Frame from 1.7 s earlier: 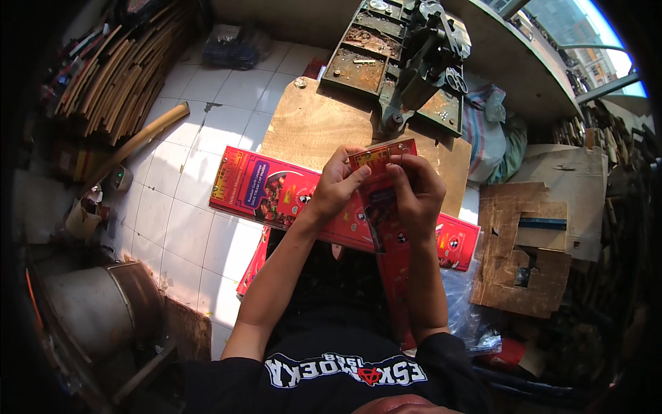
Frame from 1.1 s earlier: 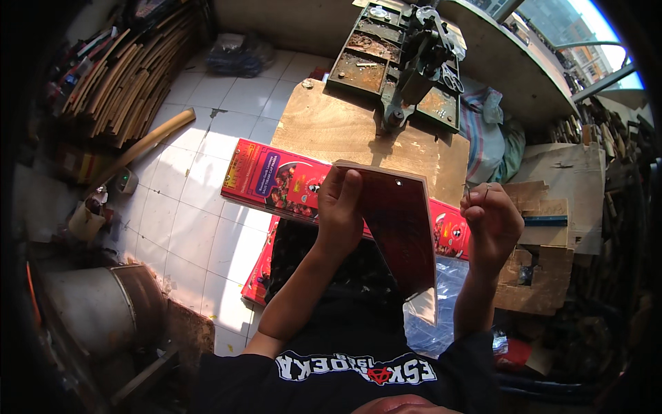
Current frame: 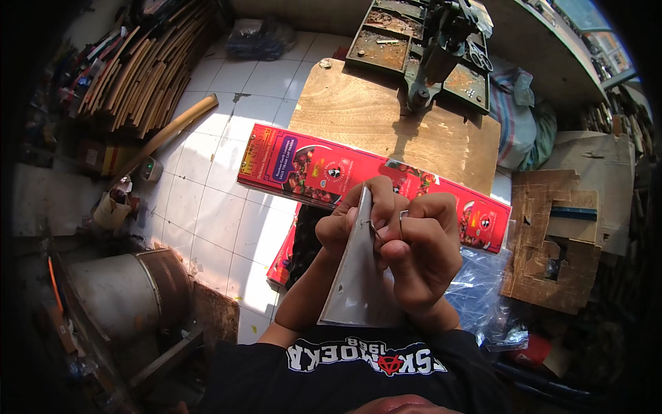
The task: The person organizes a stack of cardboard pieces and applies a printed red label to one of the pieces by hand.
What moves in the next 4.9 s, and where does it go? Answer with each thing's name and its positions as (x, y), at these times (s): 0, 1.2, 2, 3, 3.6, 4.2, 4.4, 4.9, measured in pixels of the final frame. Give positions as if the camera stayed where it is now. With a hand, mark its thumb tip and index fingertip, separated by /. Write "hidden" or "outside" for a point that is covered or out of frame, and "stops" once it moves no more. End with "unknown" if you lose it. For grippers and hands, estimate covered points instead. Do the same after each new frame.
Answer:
red printed cardboard strip with grey back: (360, 277) (395, 268) (386, 278) (386, 294) (407, 288) (450, 284) (448, 279) (431, 245)
small bent metal wire hook: (391, 228) (425, 219) (413, 225) (410, 237) (434, 219) (484, 214) (481, 209) (456, 194)
left hand: (342, 212)/(371, 220) (387, 222)/(395, 201) (386, 224)/(392, 207) (383, 243)/(386, 222) (404, 229)/(407, 212) (452, 234)/(460, 208) (450, 238)/(457, 208) (441, 279)/(432, 182)
right hand: (374, 243)/(386, 234) (427, 231)/(418, 230) (406, 237)/(409, 239) (405, 251)/(407, 249) (437, 235)/(423, 239) (504, 228)/(474, 233) (502, 221)/(475, 228) (457, 198)/(449, 204)

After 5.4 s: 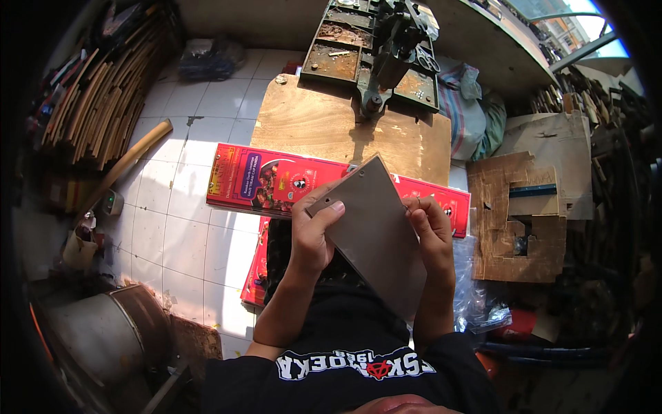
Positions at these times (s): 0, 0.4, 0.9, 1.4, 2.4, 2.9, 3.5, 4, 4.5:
red printed cardboard strip with grey back: (378, 236) (376, 234) (382, 238) (392, 217) (404, 179) (402, 180) (403, 180) (405, 184) (410, 193)
small bent metal wire hook: (411, 204) (405, 229) (405, 226) (409, 208) (411, 154) (411, 154) (412, 153) (413, 154) (436, 190)
left hand: (339, 206)/(353, 176) (338, 183)/(328, 155) (356, 173)/(352, 152) (375, 147)/(372, 128) (368, 107)/(365, 99) (367, 107)/(365, 100) (363, 106)/(366, 102) (364, 106)/(367, 102) (377, 131)/(395, 114)
right hand: (418, 212)/(409, 213) (407, 234)/(410, 240) (407, 235)/(410, 236) (413, 208)/(412, 212) (416, 153)/(414, 160) (415, 152)/(414, 160) (415, 153)/(414, 161) (417, 152)/(415, 161) (436, 194)/(438, 199)

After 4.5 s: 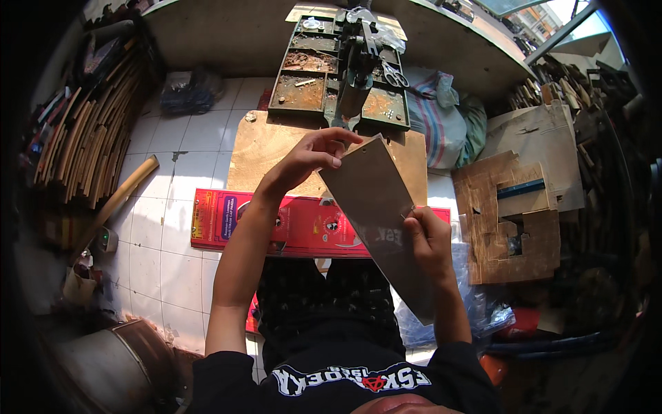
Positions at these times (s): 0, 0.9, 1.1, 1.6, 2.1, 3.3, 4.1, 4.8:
red printed cardboard strip with grey back: (381, 220) (388, 260) (374, 256) (353, 246) (347, 243) (342, 240) stops
small bent metal wire hook: (408, 213) (448, 206) (458, 205) (351, 213) (347, 213) (339, 211) (330, 221) (339, 217)
left hand: (340, 164)/(358, 143) (334, 216)/(341, 195) (323, 221)/(327, 199) (328, 232)/(327, 206) (327, 231)/(321, 204) (320, 232)/(313, 203) (321, 236)/(311, 211) (322, 236)/(314, 209)
right hand: (408, 218)/(411, 222) (430, 209)/(415, 209) (452, 214)/(446, 211) (346, 225)/(352, 222) (345, 222)/(352, 220) (340, 218)/(344, 224) (331, 230)/(339, 230) (337, 224)/(347, 228)

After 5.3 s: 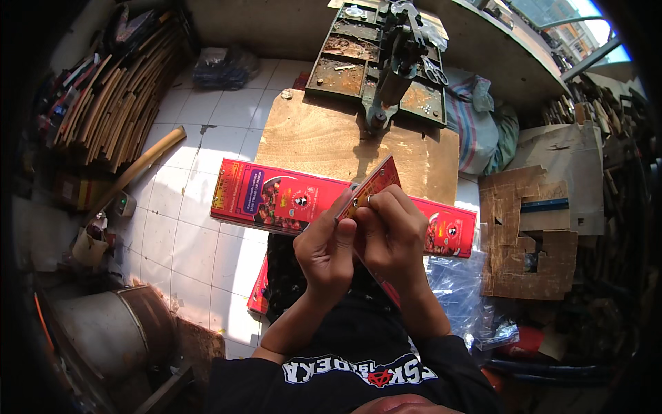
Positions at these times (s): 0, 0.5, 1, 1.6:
red printed cardboard strip with grey back: (367, 228) (370, 227) (378, 225) (386, 251)
small bent metal wire hook: (362, 202) (371, 202) (400, 192) hidden
left hand: (350, 221)/(344, 193) (345, 213)/(348, 189) (326, 199)/(340, 186) (331, 224)/(330, 208)
right hand: (363, 212)/(371, 211) (371, 208)/(378, 212) (398, 193)/(400, 193) (404, 221)/(401, 224)

